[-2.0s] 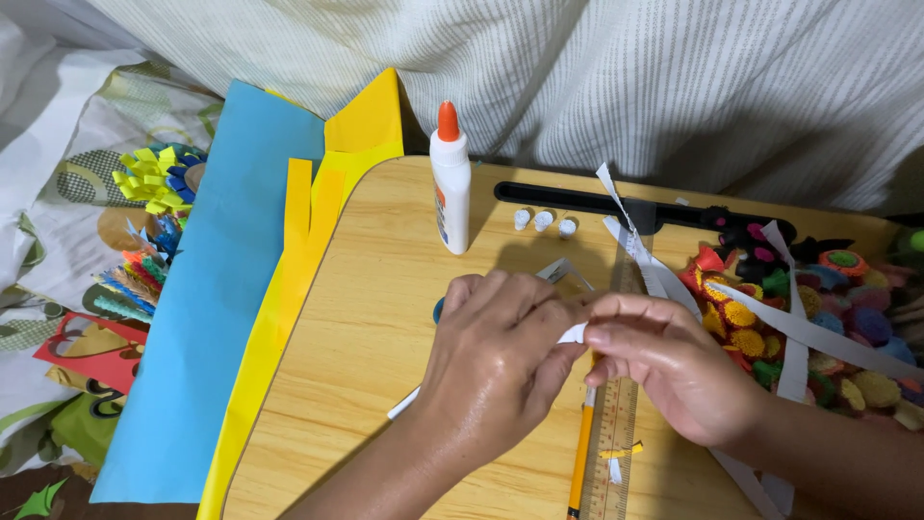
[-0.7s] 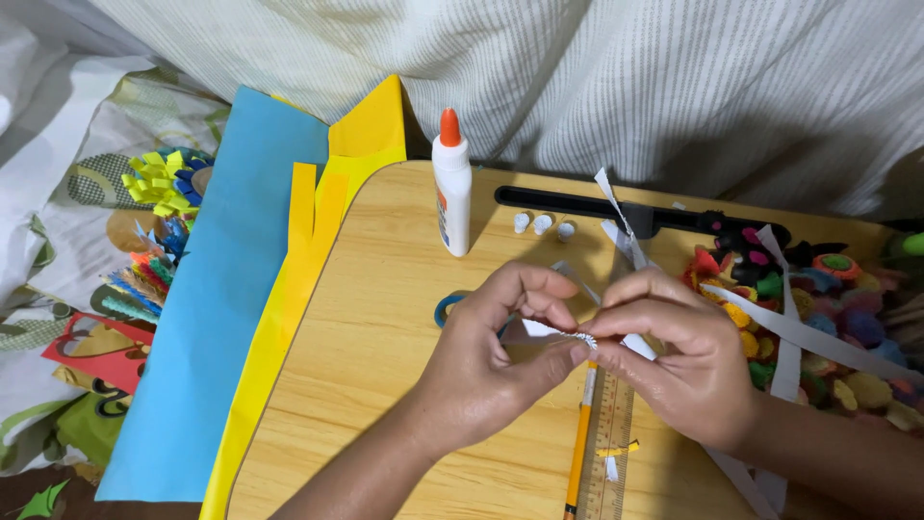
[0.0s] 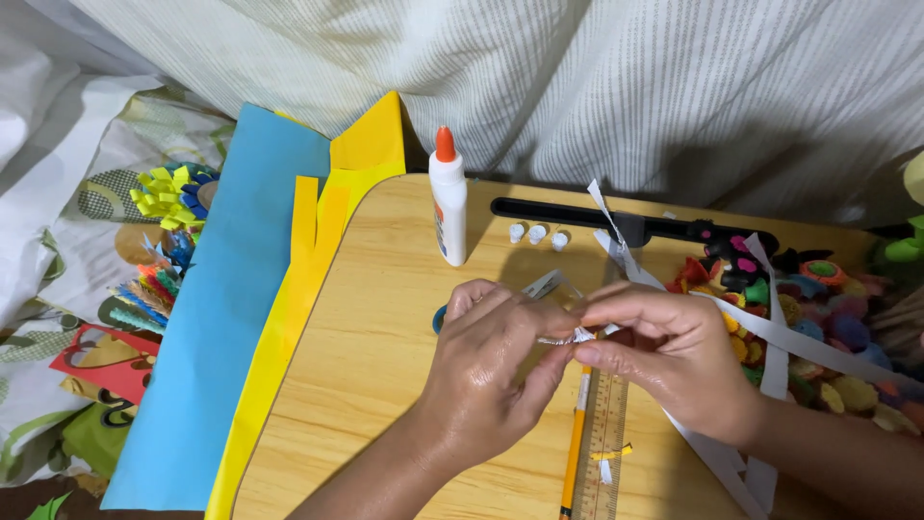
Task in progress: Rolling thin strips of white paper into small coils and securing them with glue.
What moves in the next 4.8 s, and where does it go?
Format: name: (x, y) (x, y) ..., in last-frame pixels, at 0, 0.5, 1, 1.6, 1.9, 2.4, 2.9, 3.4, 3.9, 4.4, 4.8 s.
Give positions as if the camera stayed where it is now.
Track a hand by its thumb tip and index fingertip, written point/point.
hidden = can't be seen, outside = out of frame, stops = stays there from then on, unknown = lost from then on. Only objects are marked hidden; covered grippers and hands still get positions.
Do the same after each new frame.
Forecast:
white fringed paper strip: (575, 337) (554, 345) (548, 348) (550, 343) (550, 344) (551, 349) (548, 352) (542, 351) (554, 345) (549, 350) (549, 351)
left hand: (568, 341)/(569, 325) (586, 359)/(586, 338) (590, 359)/(585, 353) (580, 349)/(570, 349) (577, 346)/(567, 348) (581, 360)/(592, 348) (588, 360)/(585, 354) (583, 352)/(581, 351) (579, 349)/(565, 353) (583, 357)/(578, 357) (586, 362)/(583, 366)
right hand: (580, 357)/(574, 322) (571, 365)/(588, 309) (572, 358)/(577, 338) (569, 351)/(576, 332) (570, 352)/(575, 331) (580, 386)/(590, 341) (575, 375)/(579, 339) (577, 359)/(571, 334) (571, 359)/(572, 326) (581, 384)/(582, 337) (578, 387)/(595, 327)

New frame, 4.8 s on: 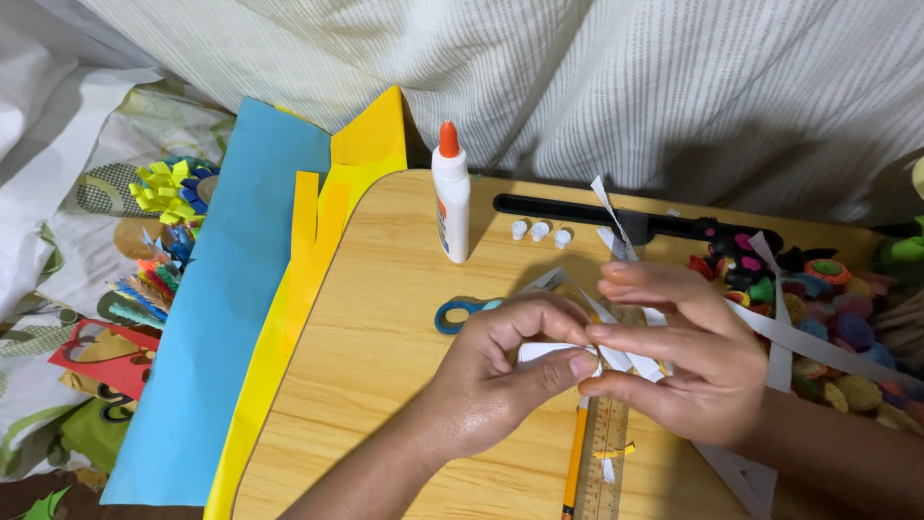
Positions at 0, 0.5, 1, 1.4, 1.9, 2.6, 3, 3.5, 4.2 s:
white fringed paper strip: (554, 348) (562, 339) (562, 345) (568, 350) (557, 349) (592, 359) (600, 357) (594, 364) (558, 351)
left hand: (592, 360)/(589, 364) (591, 348)/(578, 345) (590, 356)/(585, 354) (594, 369)/(596, 357) (598, 352)/(588, 352) (592, 349)/(581, 361) (596, 362)/(594, 365) (601, 376)/(606, 364) (604, 359)/(585, 355)
right hand: (583, 385)/(601, 324) (588, 352)/(595, 327) (587, 377)/(596, 336) (586, 376)/(593, 329) (586, 355)/(591, 334) (590, 374)/(604, 337) (598, 388)/(604, 344) (597, 397)/(602, 352) (589, 363)/(594, 342)

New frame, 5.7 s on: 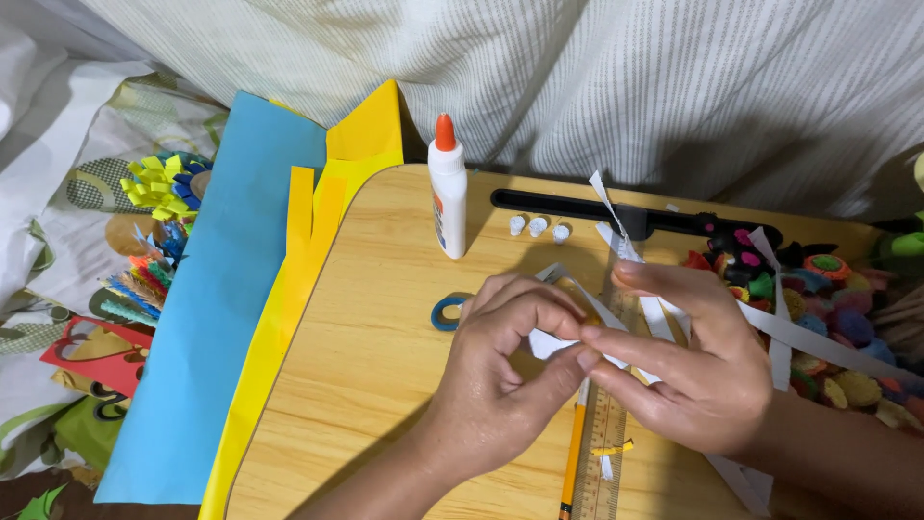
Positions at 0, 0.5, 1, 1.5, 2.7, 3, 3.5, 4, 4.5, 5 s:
white fringed paper strip: (552, 344) (581, 347) (581, 350) (601, 380) (562, 345) (560, 345) (566, 350) (554, 346) (553, 336) (590, 359)
left hand: (599, 349)/(584, 348) (578, 348)/(559, 349) (578, 347)/(565, 348) (597, 374)/(607, 366) (593, 349)/(574, 344) (592, 348)/(577, 348) (602, 363)/(592, 345) (600, 362)/(591, 359) (596, 347)/(583, 336) (593, 348)/(577, 352)
right hand: (586, 355)/(590, 334) (587, 341)/(588, 328) (580, 350)/(586, 330) (593, 388)/(596, 358) (585, 348)/(596, 328) (588, 355)/(597, 330) (589, 384)/(603, 348) (578, 378)/(601, 336) (589, 353)/(598, 329) (586, 368)/(606, 338)

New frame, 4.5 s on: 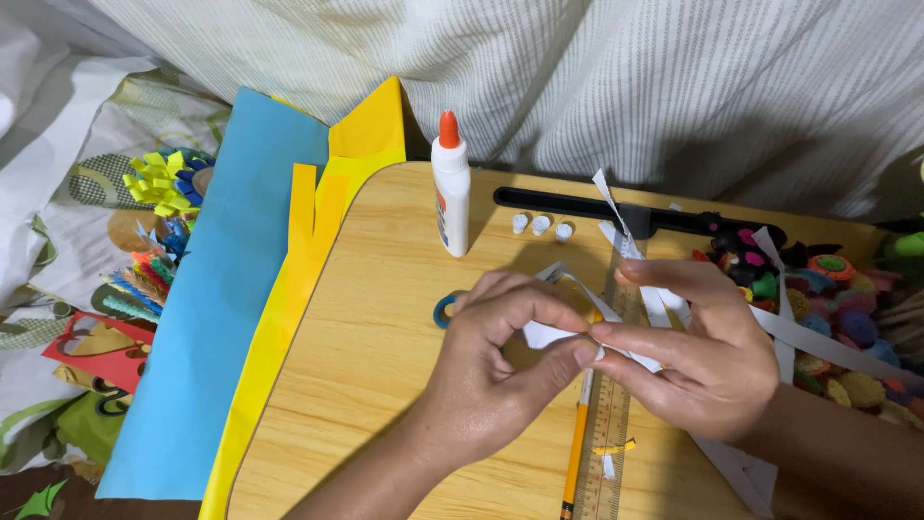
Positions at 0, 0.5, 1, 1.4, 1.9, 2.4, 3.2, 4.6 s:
white fringed paper strip: (556, 335) (593, 359) (599, 364) (560, 342) (590, 352) (591, 352) (585, 345) (553, 347)
left hand: (599, 347)/(586, 336) (596, 347)/(580, 352) (602, 359)/(602, 357) (599, 349)/(592, 343) (595, 344)/(579, 345) (602, 356)/(600, 344) (595, 351)/(585, 337) (598, 354)/(591, 347)
right hand: (592, 353)/(601, 329) (588, 367)/(608, 337) (590, 376)/(609, 341) (584, 355)/(599, 340) (590, 354)/(601, 332) (585, 373)/(608, 335) (591, 348)/(600, 330) (587, 352)/(595, 340)

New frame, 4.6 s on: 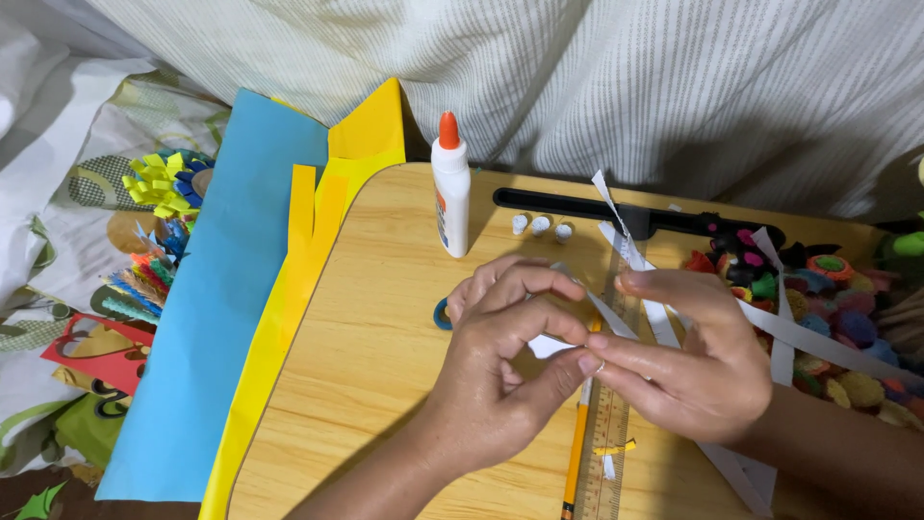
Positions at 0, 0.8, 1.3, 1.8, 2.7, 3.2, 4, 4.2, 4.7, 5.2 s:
white fringed paper strip: (554, 347) (595, 362) (597, 369) (552, 350) (573, 358) (555, 346) (582, 345) (584, 350) (582, 362) (564, 348)
left hand: (600, 354)/(593, 346) (593, 351)/(581, 355) (602, 374)/(605, 361) (600, 353)/(585, 346) (599, 376)/(606, 347) (597, 362)/(593, 342) (589, 343)/(582, 337) (591, 348)/(586, 343) (602, 383)/(608, 360) (609, 360)/(598, 343)
right hand: (589, 352)/(597, 340) (589, 364)/(598, 341) (592, 384)/(600, 351) (582, 358)/(592, 338) (588, 375)/(602, 351) (582, 365)/(600, 342) (590, 350)/(598, 329) (592, 358)/(601, 337) (595, 383)/(605, 351) (587, 362)/(599, 342)

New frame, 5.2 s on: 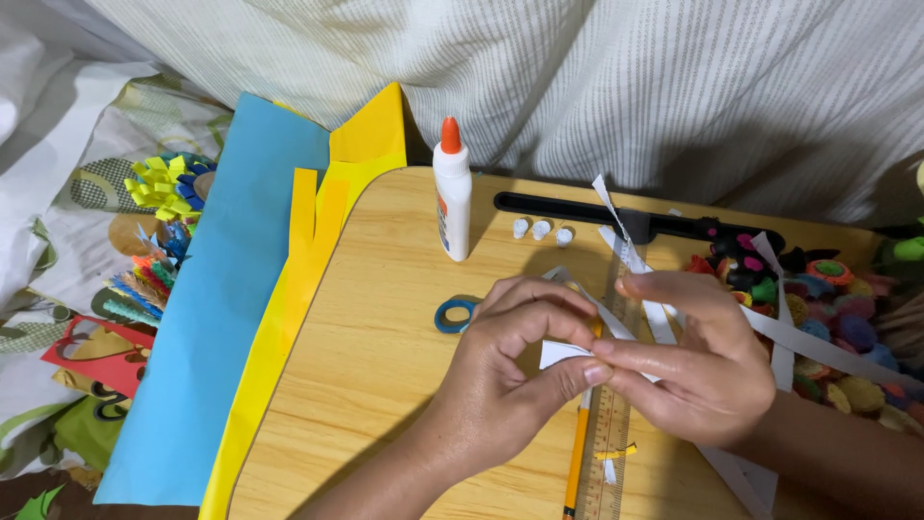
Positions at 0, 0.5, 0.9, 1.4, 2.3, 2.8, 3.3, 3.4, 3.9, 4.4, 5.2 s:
white fringed paper strip: (566, 351) (590, 351) (597, 363) (595, 371) (597, 356) (603, 372) (602, 369) (596, 356) (582, 338) (576, 336) (598, 355)
left hand: (611, 364)/(599, 347) (594, 353)/(584, 348) (600, 359)/(591, 357) (604, 389)/(618, 366) (594, 353)/(584, 345) (602, 362)/(588, 356) (602, 377)/(614, 356) (603, 365)/(609, 347) (596, 350)/(580, 333) (594, 345)/(570, 333) (617, 363)/(588, 358)
right hand: (588, 365)/(601, 345) (591, 358)/(603, 331) (593, 376)/(606, 349) (599, 393)/(609, 369) (592, 356)/(603, 342) (591, 379)/(606, 360) (598, 375)/(609, 357) (585, 376)/(608, 336) (589, 383)/(599, 330) (577, 363)/(592, 343) (601, 370)/(612, 360)

